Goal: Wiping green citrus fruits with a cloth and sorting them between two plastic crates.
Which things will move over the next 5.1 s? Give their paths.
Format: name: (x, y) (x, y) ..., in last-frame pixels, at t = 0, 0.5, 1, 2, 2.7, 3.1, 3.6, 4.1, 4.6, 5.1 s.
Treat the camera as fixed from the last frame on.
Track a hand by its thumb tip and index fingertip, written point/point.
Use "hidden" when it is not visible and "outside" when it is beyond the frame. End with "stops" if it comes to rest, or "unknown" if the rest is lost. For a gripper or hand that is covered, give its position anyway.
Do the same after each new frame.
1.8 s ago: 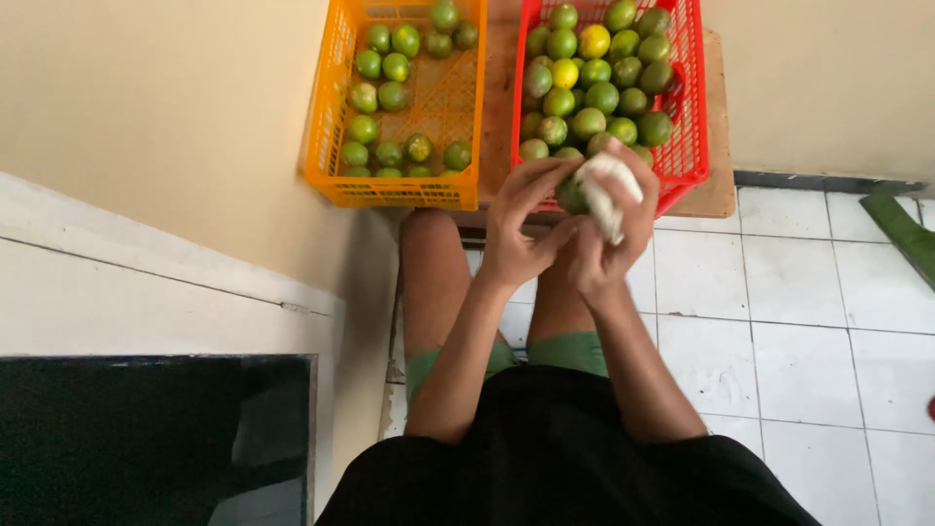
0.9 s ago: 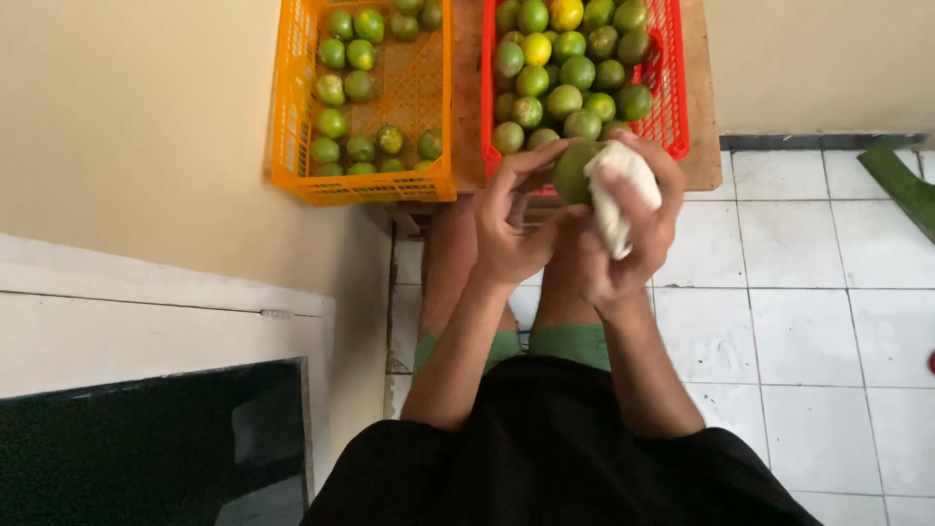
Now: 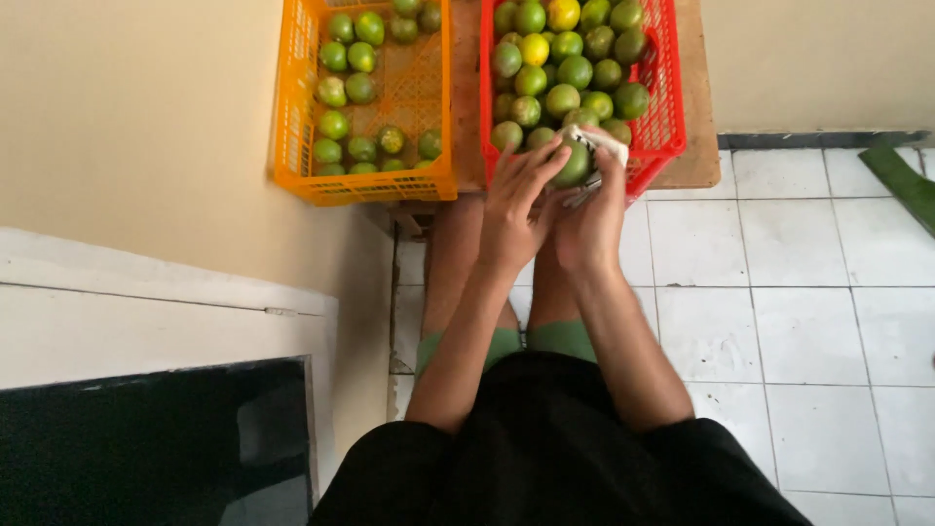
white cloth: (599, 149) (569, 171) (587, 151) (592, 135) (591, 185) (621, 105) (625, 78) (618, 86) stops
dull green citrus fruit: (571, 162) (546, 163) (547, 169) (560, 162) (558, 160) (562, 123) (533, 108) (512, 98) (509, 91) (509, 91)
left hand: (577, 187)/(567, 149) (554, 185)/(548, 149) (550, 188)/(547, 155) (564, 180)/(554, 142) (564, 188)/(553, 140) (566, 145)/(554, 96) (500, 96)/(511, 102) (513, 93)/(511, 73) (399, 151)/(390, 123) (405, 154)/(399, 137)
right hand: (605, 153)/(595, 127) (582, 152)/(577, 131) (587, 156)/(580, 126) (584, 146)/(580, 108) (543, 193)/(564, 170) (626, 119)/(626, 74) (615, 104)/(614, 71) (611, 107)/(611, 78) stops

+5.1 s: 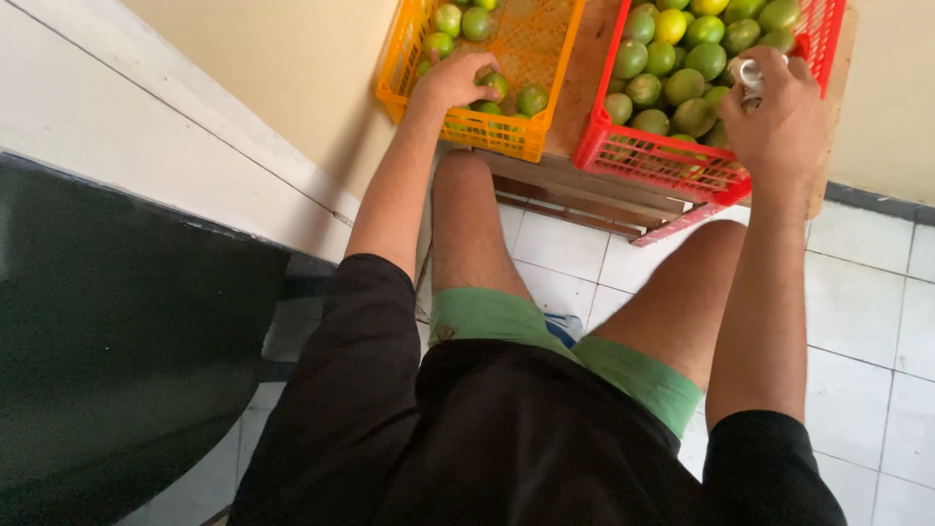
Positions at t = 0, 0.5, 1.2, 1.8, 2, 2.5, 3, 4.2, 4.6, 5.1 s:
white cloth: (751, 75) (751, 75) (759, 66) (752, 62) (792, 35) (782, 62) (760, 158) (798, 118) (728, 102) (727, 112)
green citrus fruit: (492, 86) (484, 43) (482, 15) outside outside (815, 19) hidden (870, 15) hidden hidden
left hand: (499, 95)/(498, 76) (500, 62)/(496, 17) (493, 36)/outside (499, 18)/outside (549, 16)/outside (720, 98)/(768, 37) (730, 157)/(763, 104) (752, 127)/(762, 62) (707, 98)/(724, 59) (687, 123)/(708, 81)
right hand: (744, 91)/(743, 68) (743, 88)/(745, 65) (747, 78)/(752, 51) (729, 89)/(743, 42) (763, 62)/outside (800, 81)/(798, 36) (682, 195)/(693, 159) (760, 144)/(785, 91) (678, 102)/(687, 84) (703, 110)/(696, 92)

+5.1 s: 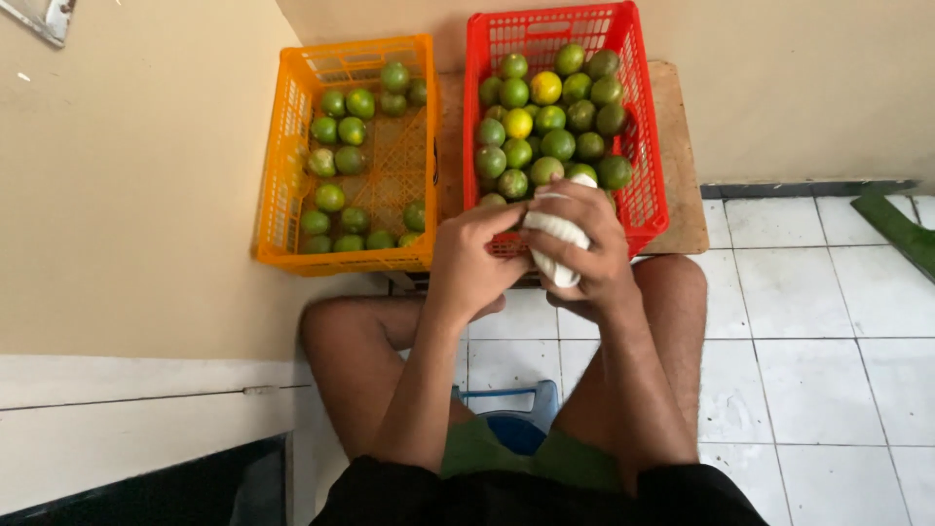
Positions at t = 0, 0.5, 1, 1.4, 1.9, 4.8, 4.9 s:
white cloth: (558, 241) (576, 231) (577, 220) (593, 195) (583, 194) (630, 173) (621, 175)
green citrus fruit: hidden hidden (549, 215) (559, 206) (556, 211) (488, 113) (488, 113)
left hand: (541, 238)/(541, 204) (562, 244)/(557, 205) (559, 232)/(551, 197) (560, 222)/(558, 188) (556, 227)/(563, 197) unknown
right hand: (537, 244)/(525, 229) (552, 235)/(544, 218) (551, 226)/(551, 204) (584, 218)/(570, 181) (566, 216)/(562, 179) (639, 165)/(629, 147) (625, 166)/(617, 149)

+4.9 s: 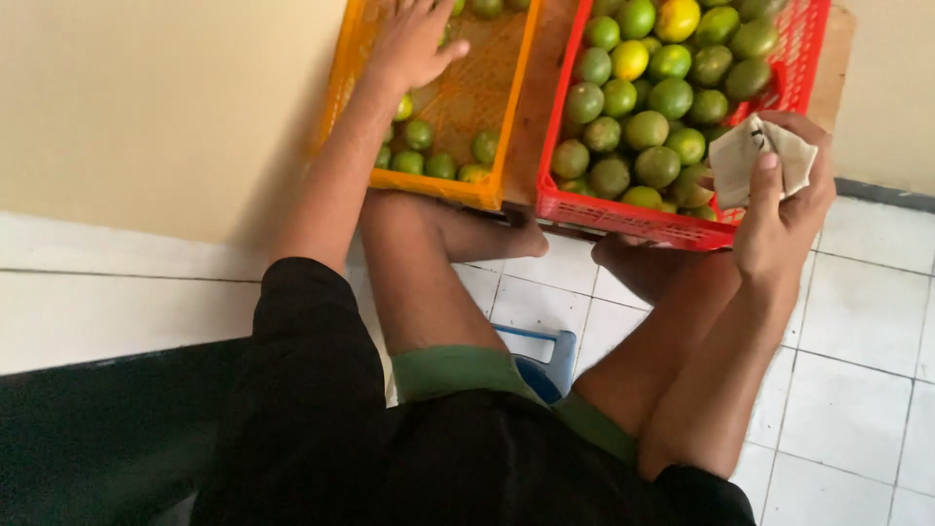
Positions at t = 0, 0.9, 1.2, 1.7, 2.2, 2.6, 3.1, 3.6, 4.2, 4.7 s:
white cloth: (757, 158) (690, 161) (690, 158) (680, 165) (681, 173) (678, 183) (682, 155) (687, 147) (693, 117) (666, 212)
pale-patched green citrus fruit: (405, 62) (437, 111) (438, 82) (420, 81) (417, 53) (430, 43) (419, 34) (412, 1) (676, 68) (713, 92)
right hand: (770, 150)/(762, 121) (674, 156)/(688, 133) (677, 156)/(691, 133) (660, 166)/(674, 140) (664, 170)/(680, 141) (658, 184)/(675, 152) (668, 152)/(686, 123) (668, 152)/(683, 121) (676, 136)/(663, 87) (608, 218)/(605, 212)

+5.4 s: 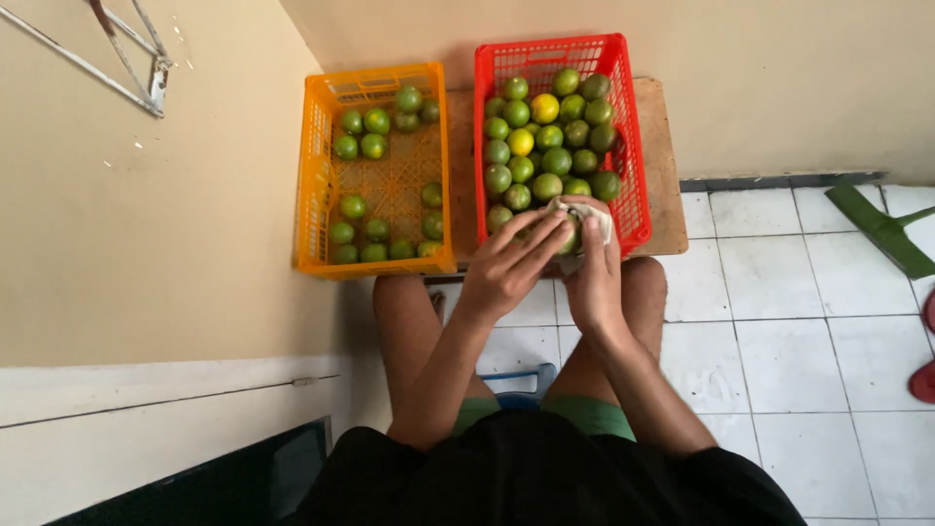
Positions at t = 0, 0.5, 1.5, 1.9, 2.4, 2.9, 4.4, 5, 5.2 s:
white cloth: (587, 226) (578, 229) (585, 295) (598, 302) (566, 280) (577, 229) (541, 228) (571, 303) (540, 227)
pale-patched green citrus fruit: (568, 234) (562, 233) (567, 261) (568, 273) (568, 258) (567, 247) hidden hidden (528, 231)
left hand: (561, 241)/(577, 224) (552, 237)/(566, 225) (561, 306)/(566, 252) (579, 304)/(577, 257) (556, 275)/(550, 241) (561, 248)/(575, 228) (537, 254)/(533, 233) (546, 290)/(572, 273) (532, 242)/(532, 219)
right hand: (590, 225)/(571, 201) (590, 231)/(566, 199) (552, 306)/(547, 299) (550, 339)/(555, 303) (544, 283)/(536, 275) (578, 217)/(555, 214) (531, 235)/(521, 220) (534, 321)/(526, 321) (530, 237)/(520, 213)

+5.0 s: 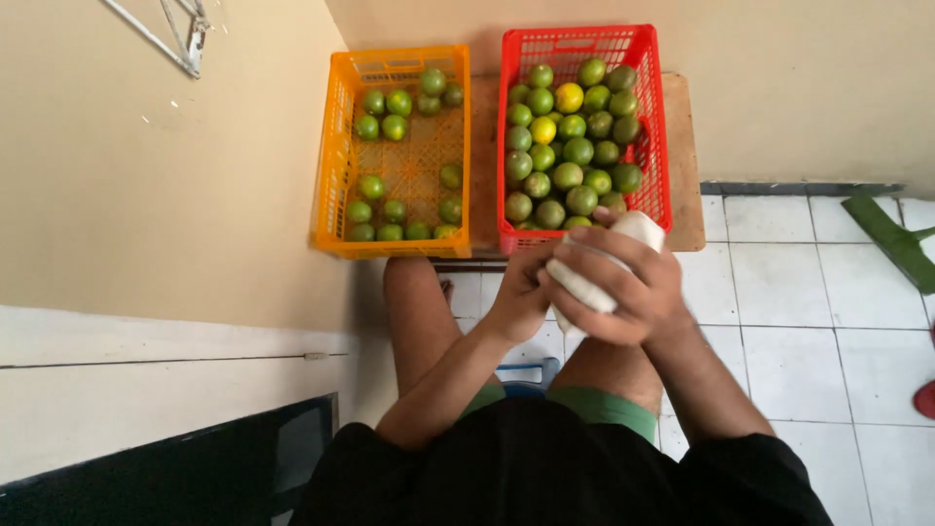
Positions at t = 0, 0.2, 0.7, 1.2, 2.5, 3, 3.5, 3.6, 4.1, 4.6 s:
white cloth: (592, 276) (561, 205) (573, 248) (587, 215) (598, 250) (603, 162) (581, 198) (584, 184) (580, 184) (560, 165)
pale-patched green citrus fruit: hidden (546, 210) hidden hidden (575, 216) (594, 202) (559, 197) (571, 199) (555, 202) (587, 177)
left hand: (565, 266)/(591, 251) (548, 222)/(549, 200) (550, 229)/(569, 228) (575, 205)/(578, 179) (581, 237)/(581, 207) (582, 212)/(608, 203) (564, 214)/(552, 176) (567, 209)/(581, 185) (576, 224)/(559, 166) (556, 199)/(562, 161)
right hand: (554, 292)/(545, 292) (550, 214)/(541, 190) (541, 269)/(531, 254) (564, 233)/(551, 207) (549, 250)/(551, 251) (610, 166)/(586, 154) (588, 176)/(559, 162) (593, 175)/(561, 157) (576, 192)/(585, 163) (577, 191)/(586, 161)

